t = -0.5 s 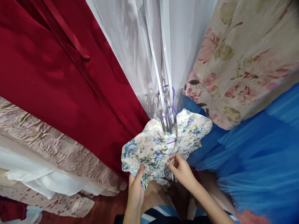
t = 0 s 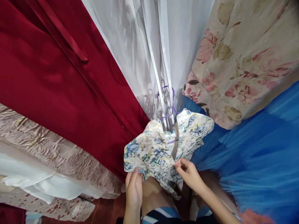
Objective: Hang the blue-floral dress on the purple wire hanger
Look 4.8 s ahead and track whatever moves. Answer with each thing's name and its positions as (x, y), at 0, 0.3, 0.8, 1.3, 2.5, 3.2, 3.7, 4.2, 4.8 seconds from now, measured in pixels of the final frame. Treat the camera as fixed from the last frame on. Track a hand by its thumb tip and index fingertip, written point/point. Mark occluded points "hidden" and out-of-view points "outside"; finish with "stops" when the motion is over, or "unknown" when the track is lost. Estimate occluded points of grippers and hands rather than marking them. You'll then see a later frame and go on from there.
blue-floral dress: (163, 154) (169, 152) (173, 146) (168, 152) (180, 136) (189, 138) (188, 147) (200, 147) (210, 179)
left hand: (137, 165)/(136, 160) (155, 172)/(149, 168) (178, 168)/(177, 168) (175, 172)/(177, 180) (126, 132)/(128, 131) (147, 149)/(149, 149) (162, 150)/(165, 155) (206, 156)/(208, 161) (202, 165)/(206, 168)
right hand: (176, 164)/(178, 170) (178, 164)/(180, 168) (179, 167)/(179, 175) (178, 133)/(181, 145) (179, 150)/(183, 154) (184, 154)/(187, 158) (192, 154)/(195, 160) (197, 160)/(195, 155) (209, 171)/(206, 176)

